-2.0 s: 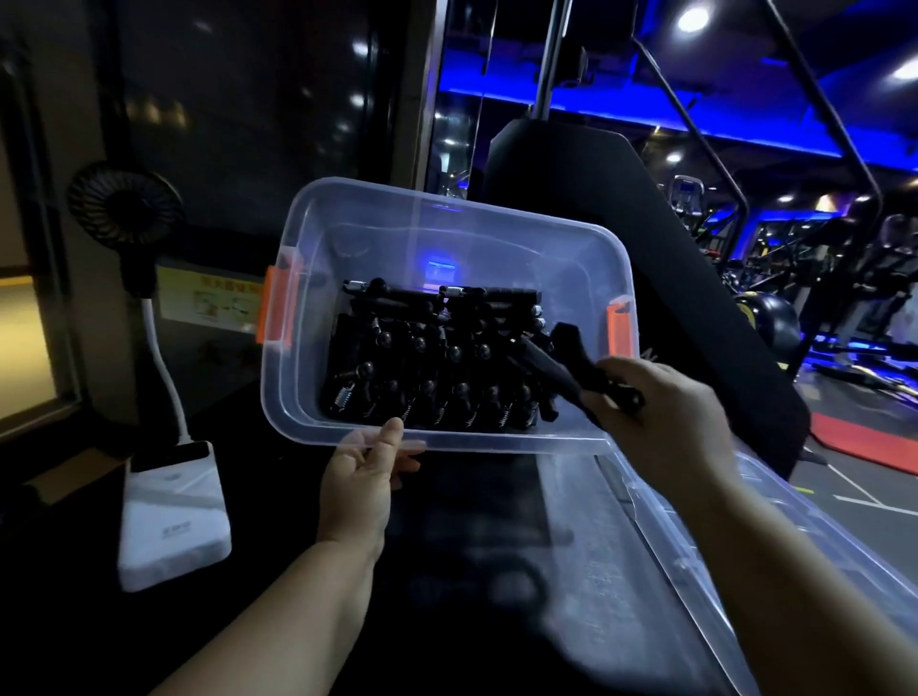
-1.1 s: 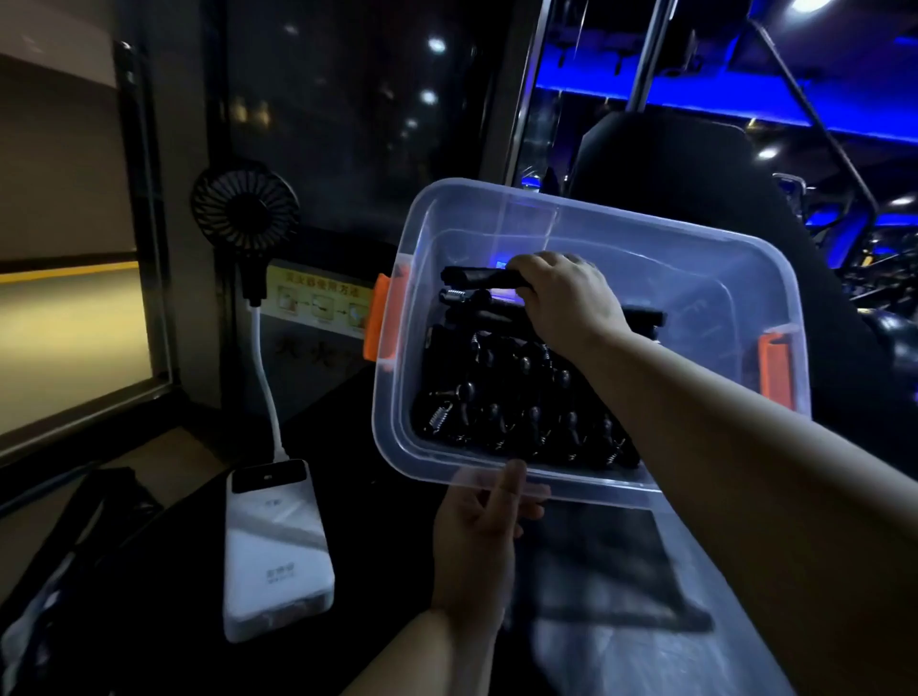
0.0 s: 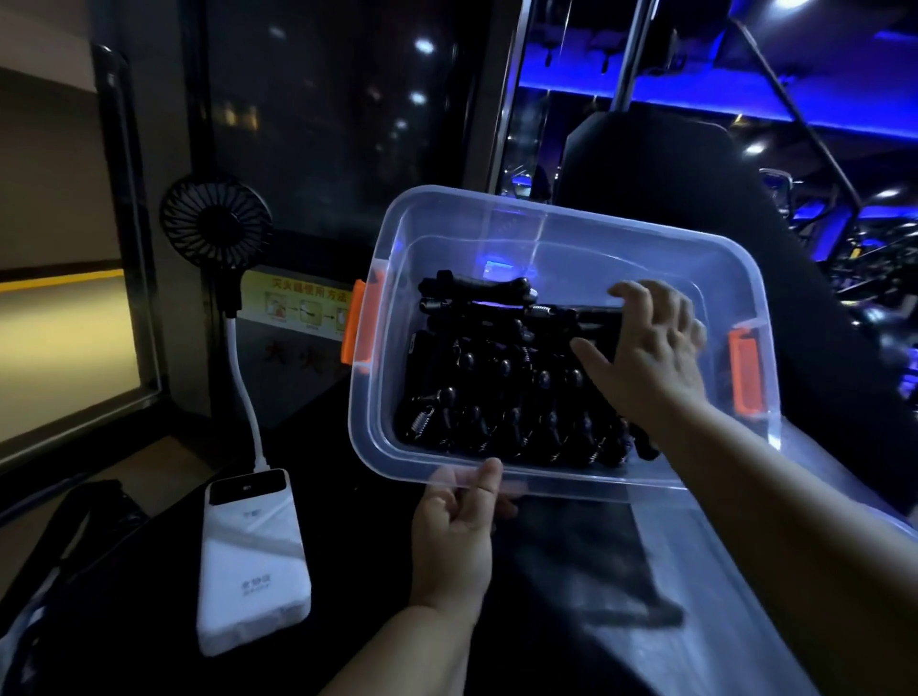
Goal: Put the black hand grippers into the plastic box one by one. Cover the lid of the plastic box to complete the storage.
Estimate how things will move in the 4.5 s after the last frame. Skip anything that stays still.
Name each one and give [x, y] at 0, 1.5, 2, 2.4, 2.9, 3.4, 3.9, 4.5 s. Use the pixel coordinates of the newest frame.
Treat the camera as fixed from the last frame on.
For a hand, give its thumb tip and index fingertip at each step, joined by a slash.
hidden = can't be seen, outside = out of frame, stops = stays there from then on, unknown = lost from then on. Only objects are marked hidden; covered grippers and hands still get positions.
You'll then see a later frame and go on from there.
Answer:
clear plastic box with orange latches: [559, 349] [604, 353] [631, 362] [618, 357] [598, 350] [586, 357] [569, 365] [572, 329]
left hand: [494, 459]/[494, 481] [517, 423]/[525, 440] [466, 342]/[374, 306] [426, 282]/[404, 298] [440, 260]/[412, 288] [449, 255]/[414, 280] [445, 274]/[414, 292] [462, 249]/[443, 296]
right hand: [577, 340]/[614, 288] [792, 408]/[797, 424] [813, 405]/[815, 436] [806, 386]/[815, 425] [734, 318]/[769, 345] [707, 310]/[733, 348] [675, 318]/[701, 348] [695, 321]/[706, 342]

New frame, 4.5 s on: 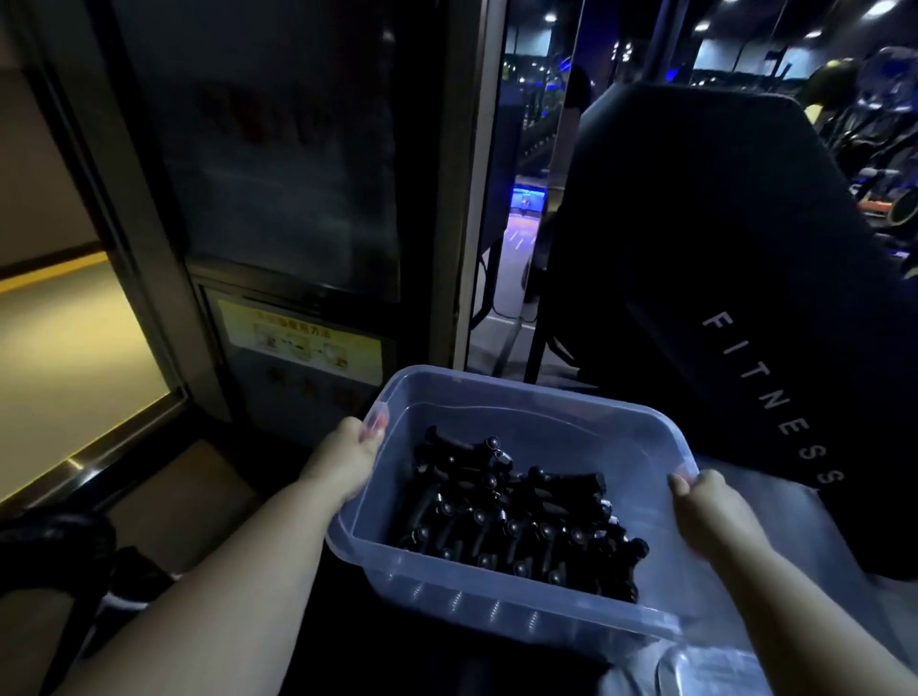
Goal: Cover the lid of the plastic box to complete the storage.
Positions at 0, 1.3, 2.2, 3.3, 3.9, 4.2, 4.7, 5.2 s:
clear plastic lid with orange handle: [714, 676] [714, 676] outside [866, 544] [586, 406] [541, 433] [525, 468] [518, 478]
left hand: [388, 406]/[374, 448] outside/[744, 642] outside [830, 497]/[824, 503] [521, 423]/[525, 424] [412, 416]/[390, 429] [364, 470]/[351, 487] [360, 458]/[347, 460]
right hand: [680, 472]/[693, 490] outside outside outside [836, 539]/[871, 535] [769, 497]/[795, 496] [708, 486]/[736, 500] [686, 499]/[711, 507]

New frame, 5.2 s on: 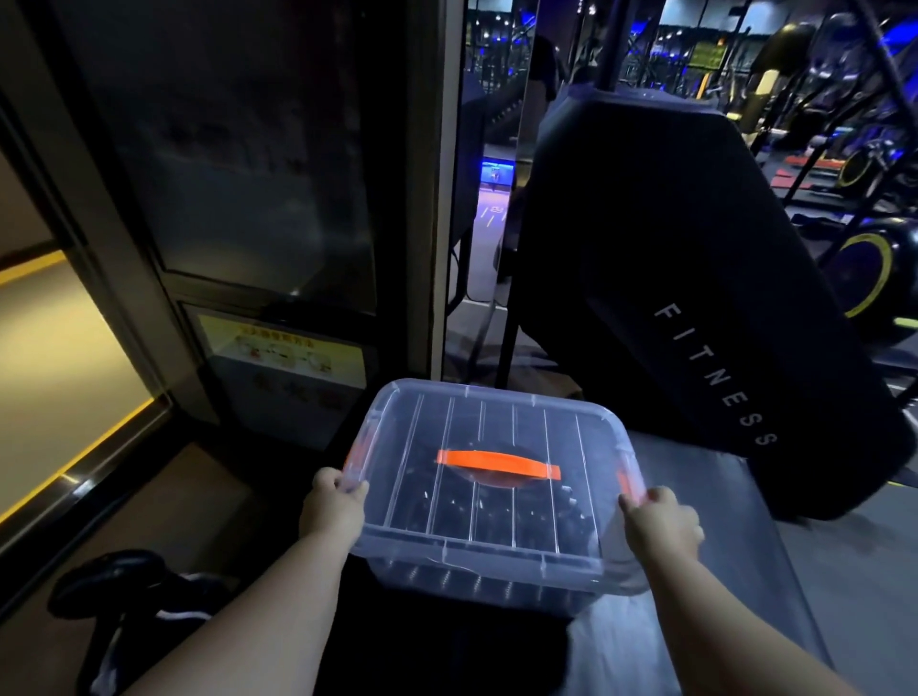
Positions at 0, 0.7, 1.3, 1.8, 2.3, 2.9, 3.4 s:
clear plastic box with orange latches: [488, 509] [488, 509] [493, 505] [494, 502] [503, 508] [645, 550] [648, 558]
clear plastic lid with orange handle: [493, 474] [497, 474] [496, 475] [496, 474] [504, 478] [645, 516] [652, 520]
left hand: [358, 481]/[347, 482] [375, 449]/[340, 473] [365, 454]/[352, 471] [368, 455]/[356, 470] [371, 454]/[353, 474] [500, 474]/[479, 490] [524, 477]/[482, 466]
right hand: [624, 494]/[646, 497] [621, 498]/[655, 497] [618, 500]/[635, 507] [627, 499]/[643, 500] [637, 502]/[647, 518] [793, 562]/[804, 585] [802, 529]/[826, 539]

